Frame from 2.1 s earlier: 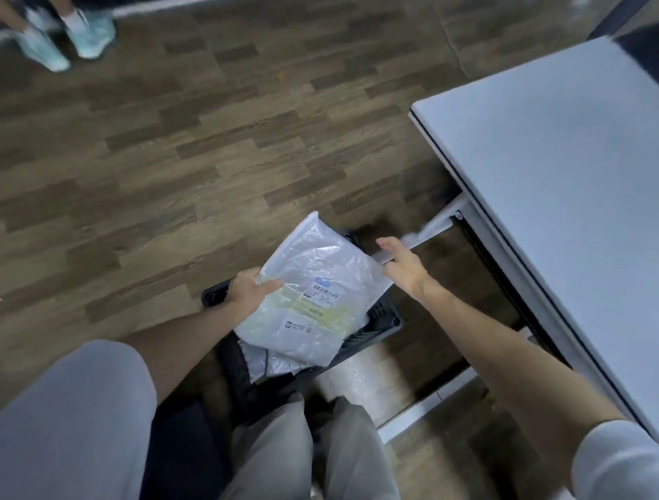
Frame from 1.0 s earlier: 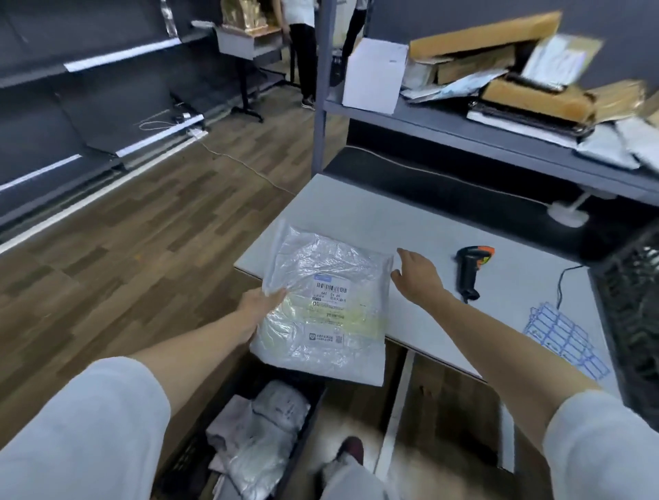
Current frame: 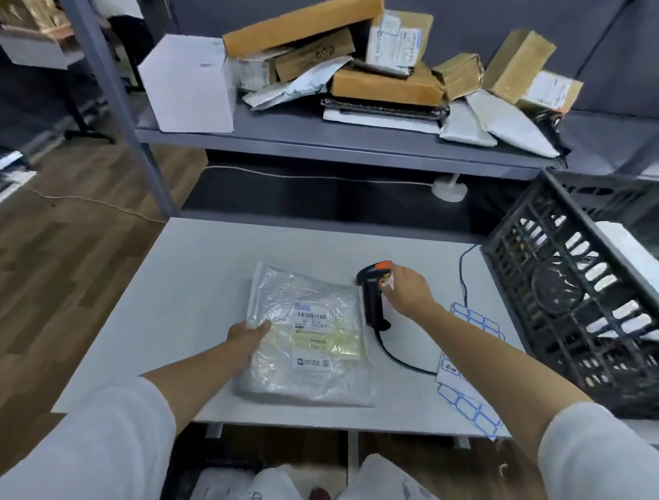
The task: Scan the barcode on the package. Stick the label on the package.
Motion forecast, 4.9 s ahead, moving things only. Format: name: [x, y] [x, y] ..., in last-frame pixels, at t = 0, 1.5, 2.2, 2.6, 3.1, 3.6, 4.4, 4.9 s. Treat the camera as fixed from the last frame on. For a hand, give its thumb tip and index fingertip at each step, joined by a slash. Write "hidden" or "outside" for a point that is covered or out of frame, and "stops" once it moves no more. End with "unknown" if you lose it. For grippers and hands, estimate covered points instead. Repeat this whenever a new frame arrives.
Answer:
black and orange barcode scanner: [374, 291] [370, 299] [365, 311] [373, 302] [386, 292] stops
sheet of blue-bordered labels with handwriting: [472, 361] [472, 361] [472, 361] [472, 361] [472, 361] [472, 361] [472, 361] [486, 300]
small blue-bordered sticker label: hidden hidden hidden hidden hidden hidden [471, 378] [425, 346]
left hand: [271, 320]/[247, 323] [284, 319]/[273, 299] [277, 323]/[268, 299] [281, 321]/[271, 298] [278, 327]/[268, 304] [276, 322]/[268, 300] [299, 335]/[290, 309] [306, 332]/[295, 307]
right hand: [390, 281]/[390, 267] [357, 300]/[361, 304] [353, 312]/[358, 318] [360, 304]/[363, 309] [377, 310]/[390, 293] [398, 298]/[412, 294] [488, 379]/[523, 383] [503, 316]/[510, 312]

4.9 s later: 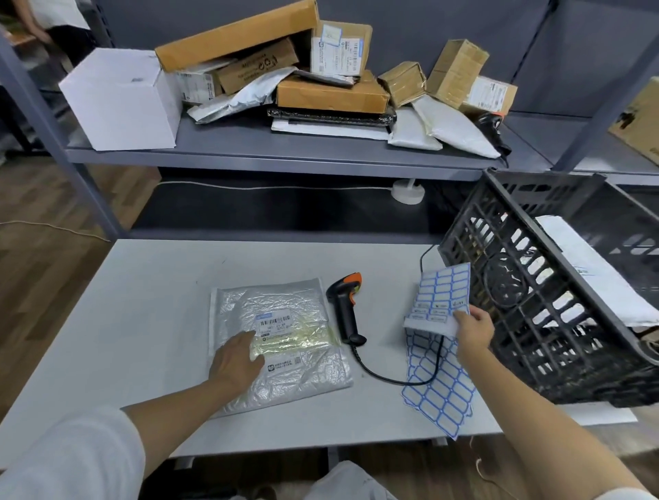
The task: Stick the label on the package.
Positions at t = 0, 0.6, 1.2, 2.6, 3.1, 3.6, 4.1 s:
sheet of blue-bordered labels with handwriting: [440, 301] [316, 289] [281, 299] [257, 305] [223, 309] [224, 308] [229, 311]
small blue-bordered sticker label: [386, 353] [321, 315] [292, 319] [279, 322] [295, 336] [293, 348] [294, 348]
left hand: [262, 350]/[251, 325] [272, 300]/[273, 306] [275, 321]/[276, 305] [249, 304]/[251, 299] [215, 308]/[217, 303] [214, 304]/[216, 300] [218, 308]/[221, 302]
right hand: [457, 315]/[463, 311] [334, 305]/[339, 297] [311, 306]/[323, 295] [290, 319]/[288, 319] [304, 337]/[303, 335] [299, 347]/[303, 339] [302, 353]/[295, 346]

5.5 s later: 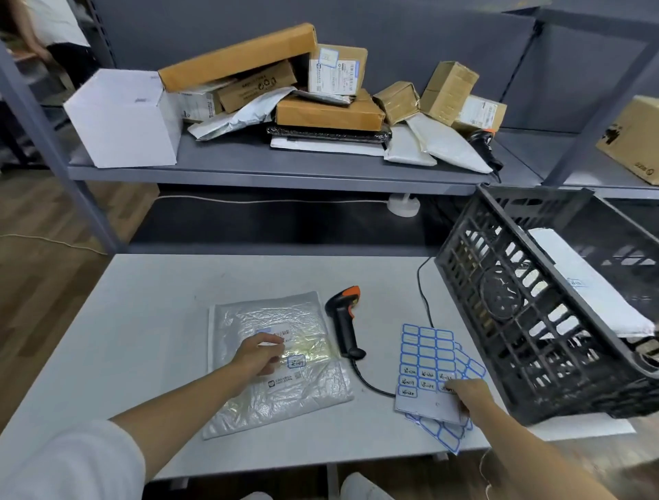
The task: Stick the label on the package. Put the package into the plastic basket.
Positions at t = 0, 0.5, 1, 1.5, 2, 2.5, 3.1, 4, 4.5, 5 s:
large white plastic mailer with yellow band: [276, 359] [276, 359] [276, 359] [276, 359] [273, 361] [270, 364] [266, 329] [498, 269] [582, 259] [580, 234]
small blue-bordered sticker label: [297, 362] [297, 362] [297, 362] [297, 362] [297, 361] [294, 364] [289, 334] [552, 277] [636, 266] [622, 236]
left hand: [284, 350]/[283, 345] [286, 344]/[285, 343] [281, 346]/[279, 346] [260, 342]/[260, 337] [236, 345]/[210, 342] [227, 347]/[213, 345] [215, 307]/[201, 299] [414, 232]/[419, 243] [493, 214]/[496, 222] [511, 200]/[510, 210]
right hand: [446, 389]/[457, 395] [447, 381]/[484, 397] [437, 372]/[471, 380] [386, 312]/[385, 301] [309, 346]/[310, 330] [305, 343]/[307, 330] [346, 297]/[348, 278] [630, 268]/[629, 239] outside outside

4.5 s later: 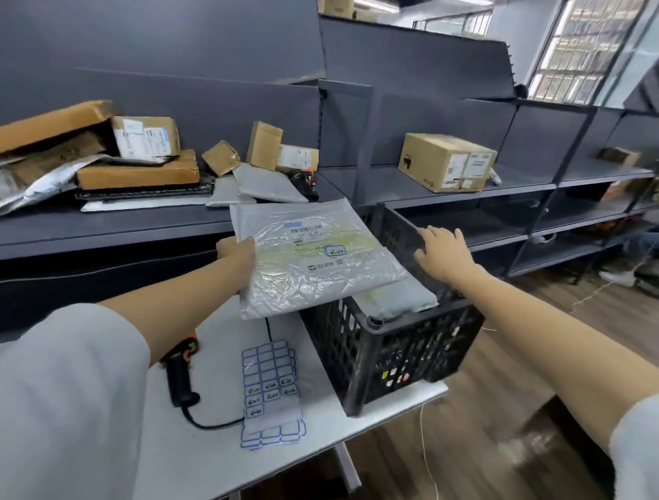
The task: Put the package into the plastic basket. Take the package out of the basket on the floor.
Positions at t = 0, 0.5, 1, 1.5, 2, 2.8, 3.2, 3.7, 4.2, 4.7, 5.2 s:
large white plastic mailer with yellow band: [311, 255] [336, 235] [371, 234] [371, 264] [361, 275] [398, 265] [398, 265] hidden hidden hidden hidden
small blue-bordered sticker label: [335, 250] [356, 231] [389, 231] [384, 259] [380, 272] [398, 270] [409, 269] hidden hidden hidden hidden
left hand: [243, 233]/[248, 239] [286, 220]/[288, 228] [320, 218]/[319, 226] [294, 235]/[283, 234] [276, 252]/[260, 246] [280, 304]/[263, 289] [185, 404]/[150, 390] outside unknown
right hand: [421, 248]/[421, 228] [411, 220]/[414, 216] [395, 220]/[397, 226] [391, 245]/[389, 246] [385, 256]/[377, 255] [337, 234]/[327, 233] [225, 299]/[200, 288] outside outside outside outside

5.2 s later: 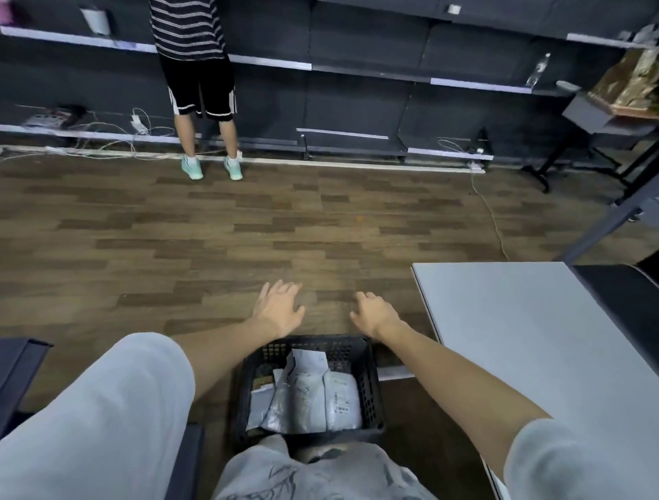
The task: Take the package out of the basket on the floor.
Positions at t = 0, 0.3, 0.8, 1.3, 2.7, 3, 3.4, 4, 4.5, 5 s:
narrow white plastic package with red sticker: [301, 402] [301, 402] [301, 402] [301, 402] [283, 378] [299, 340] [332, 301] [441, 296] outside outside
left hand: [301, 302]/[299, 279] [284, 323]/[283, 304] [273, 363]/[275, 348] [280, 395]/[279, 382] [275, 351]/[282, 354] [304, 307]/[313, 315] [328, 266]/[340, 276] [461, 265]/[466, 275] [644, 351]/[633, 296] [622, 420]/[626, 406]
right hand: [354, 309]/[358, 298] [339, 327]/[344, 316] [316, 366]/[320, 357] [317, 391]/[319, 384] [319, 354]/[320, 336] [332, 334]/[332, 316] [377, 297]/[380, 279] [479, 314]/[483, 315] outside outside

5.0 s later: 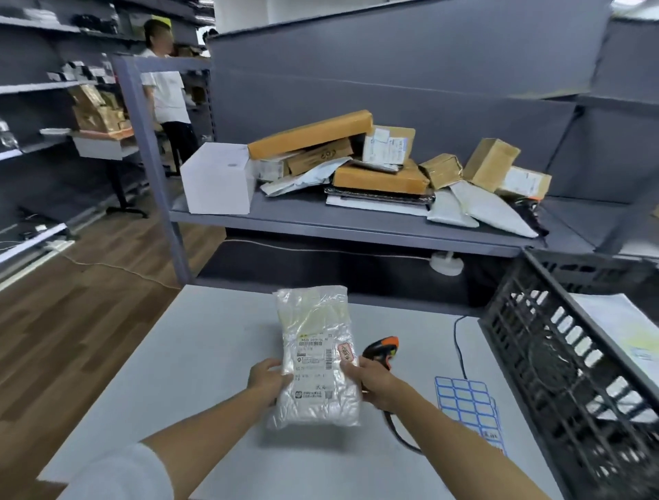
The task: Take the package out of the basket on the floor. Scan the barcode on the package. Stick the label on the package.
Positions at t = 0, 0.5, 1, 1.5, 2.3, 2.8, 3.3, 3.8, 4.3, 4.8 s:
narrow white plastic package with red sticker: [316, 357] [309, 385] [310, 380] [332, 373] [330, 373] [330, 373] [330, 369] [305, 375] [319, 391] [319, 391]
black and orange barcode scanner: [380, 359] [381, 366] [384, 369] [380, 347] [363, 368] [392, 358] [385, 360] [370, 368] stops
left hand: [291, 380]/[286, 363] [288, 404]/[288, 391] [288, 402]/[287, 386] [311, 402]/[315, 377] [296, 404]/[292, 376] [307, 398]/[296, 383] [309, 392]/[312, 390] [279, 392]/[283, 389] [289, 401]/[293, 392] [289, 407]/[278, 386]
right hand: [338, 363]/[334, 370] [376, 370]/[373, 370] [373, 387]/[388, 362] [367, 345]/[371, 348] [352, 369]/[356, 374] [379, 373]/[384, 363] [371, 377]/[379, 355] [359, 389]/[381, 364] [452, 415]/[468, 410] [477, 455]/[511, 458]

